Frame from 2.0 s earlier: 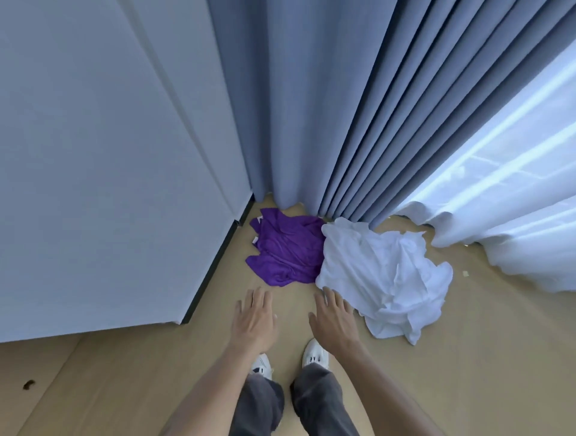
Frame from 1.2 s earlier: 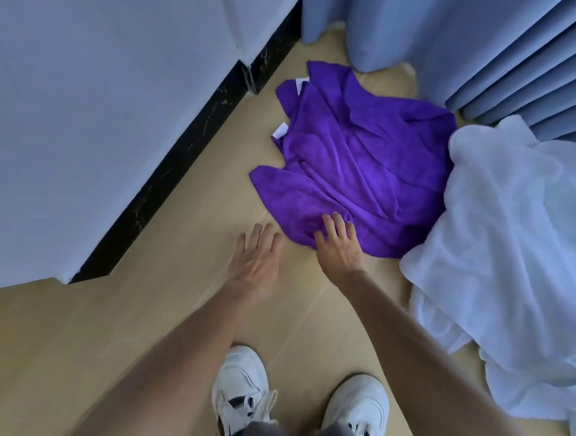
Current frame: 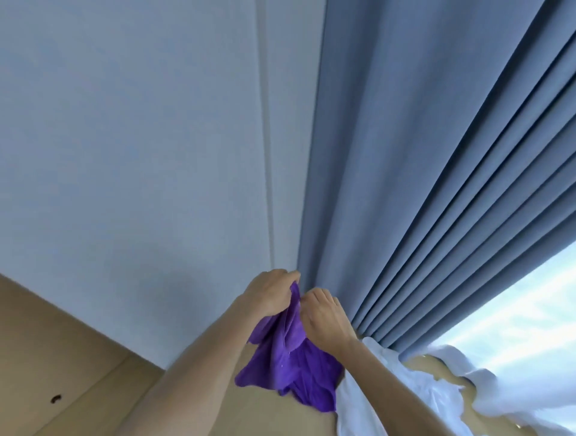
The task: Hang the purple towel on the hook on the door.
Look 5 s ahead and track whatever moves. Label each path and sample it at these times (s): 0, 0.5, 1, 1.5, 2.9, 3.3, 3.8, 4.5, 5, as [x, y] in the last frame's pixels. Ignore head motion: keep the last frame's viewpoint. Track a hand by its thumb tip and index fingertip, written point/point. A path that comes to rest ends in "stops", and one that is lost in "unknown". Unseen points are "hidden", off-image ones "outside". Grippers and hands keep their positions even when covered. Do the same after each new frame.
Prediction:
purple towel: [281, 346] [214, 325] outside hidden hidden hidden hidden hidden hidden
left hand: [283, 282]/[293, 283] [129, 276]/[140, 281] outside unknown
right hand: [302, 308]/[304, 310] [253, 282]/[258, 283] outside unknown

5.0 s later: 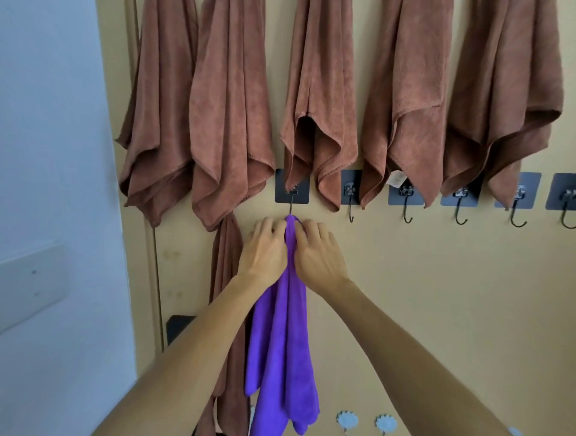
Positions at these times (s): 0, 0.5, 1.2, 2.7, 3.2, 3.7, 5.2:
purple towel: [284, 337] [285, 355] [282, 340] [283, 342] [281, 306] stops
left hand: [279, 239]/[282, 222] [283, 296]/[280, 263] [277, 249]/[279, 214] [279, 279]/[280, 245] [266, 423]/[264, 378] outside unknown
right hand: [304, 248]/[302, 234] [290, 297]/[297, 267] [295, 256]/[296, 226] [288, 287]/[298, 257] [286, 419]/[290, 390] outside unknown

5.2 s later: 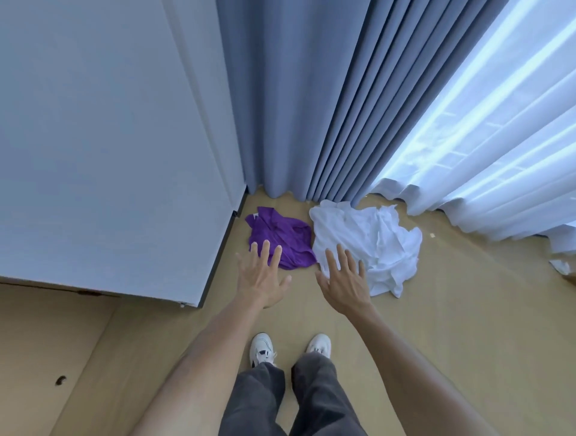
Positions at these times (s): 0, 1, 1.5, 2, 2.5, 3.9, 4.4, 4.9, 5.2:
purple towel: [284, 236] [284, 236] [284, 236] [298, 231] [336, 171] outside hidden hidden hidden
left hand: [289, 272]/[277, 241] [288, 256]/[284, 245] [284, 252]/[282, 242] [295, 216]/[294, 204] [335, 100]/[344, 91] unknown
right hand: [317, 270]/[329, 255] [304, 252]/[307, 243] [307, 252]/[308, 253] [305, 210]/[302, 210] [345, 98]/[340, 98] [30, 393]/[12, 427] unknown

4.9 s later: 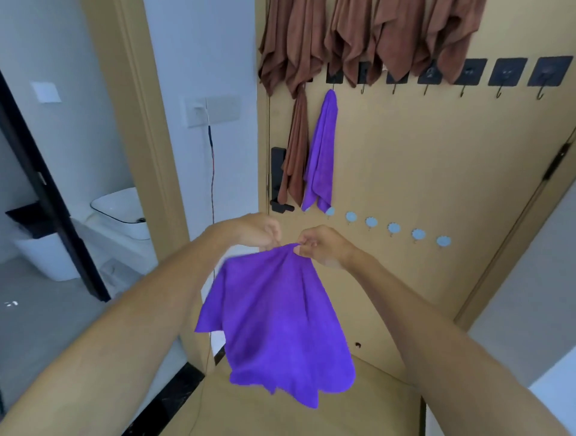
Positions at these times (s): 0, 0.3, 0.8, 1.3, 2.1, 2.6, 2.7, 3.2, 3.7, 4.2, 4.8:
purple towel: [277, 324] [341, 311] [386, 307] [398, 296] [329, 189] [349, 157] [357, 151] [350, 157] [347, 167] [353, 151] hidden
left hand: [269, 248]/[274, 245] [321, 239]/[329, 242] [387, 220]/[397, 226] [398, 210]/[403, 217] [338, 139]/[337, 140] [353, 96]/[354, 96] [355, 87]/[357, 86] [352, 102]/[353, 109] [349, 127]/[353, 109] [334, 207]/[340, 181] [388, 295]/[403, 283]
right hand: [295, 248]/[300, 252] [342, 243]/[343, 250] [415, 230]/[419, 238] [412, 219]/[413, 225] [355, 142]/[354, 141] [369, 103]/[367, 99] [372, 95]/[370, 89] [363, 102]/[365, 98] [354, 132]/[360, 115] [341, 198]/[348, 187] [401, 304]/[419, 303]

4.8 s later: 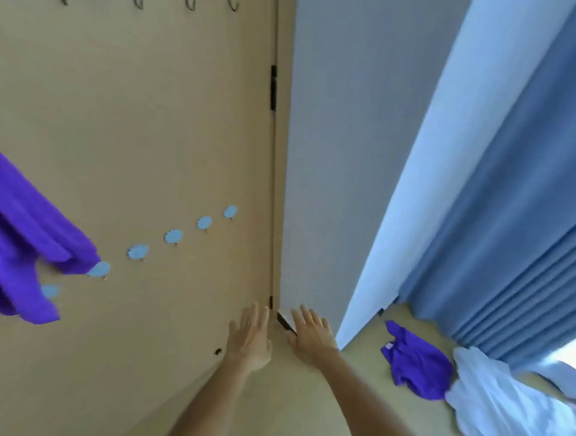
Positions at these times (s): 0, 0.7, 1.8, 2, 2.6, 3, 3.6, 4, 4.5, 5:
purple towel: [418, 364] [418, 364] [418, 364] [418, 364] [436, 354] [463, 315] [467, 257] [456, 271] [415, 336] outside
left hand: [268, 334]/[264, 302] [500, 397]/[496, 382] [431, 378]/[427, 369] [419, 387]/[416, 379] [447, 356]/[449, 356] [493, 264]/[506, 266] [505, 228]/[500, 216] [479, 219]/[492, 219] [431, 295]/[425, 283] outside/[344, 435]
right hand: [288, 329]/[294, 305] [550, 435]/[559, 428] [447, 401]/[449, 395] [433, 391]/[433, 386] [452, 383]/[451, 370] [497, 293]/[495, 293] [533, 227]/[523, 227] [518, 238]/[520, 240] [443, 286]/[441, 287] [378, 364]/[363, 364]

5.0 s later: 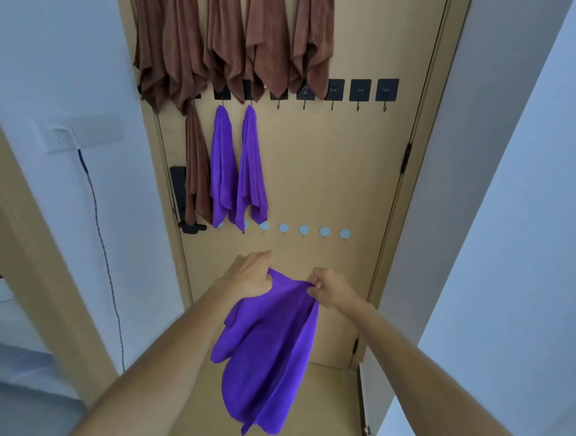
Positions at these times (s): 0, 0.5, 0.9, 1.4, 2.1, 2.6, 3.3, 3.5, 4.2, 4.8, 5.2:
purple towel: [268, 346] [284, 344] [294, 348] [283, 341] [273, 310] [286, 245] [275, 181] [268, 170] [276, 170] [274, 180] [276, 165]
left hand: [264, 273]/[269, 271] [259, 264]/[265, 266] [292, 273]/[291, 276] [277, 261]/[281, 268] [269, 244]/[271, 249] [275, 191]/[279, 196] [268, 126]/[271, 125] [265, 112]/[267, 113] [271, 113]/[274, 106] [271, 161]/[271, 141] [270, 198]/[272, 185]
right hand: [313, 288]/[308, 285] [313, 278]/[300, 277] [305, 262]/[299, 260] [302, 259]/[299, 268] [292, 248]/[289, 252] [296, 193]/[292, 197] [285, 129]/[283, 130] [284, 116]/[281, 117] [276, 115]/[281, 116] [274, 158]/[278, 141] [278, 193]/[283, 180]

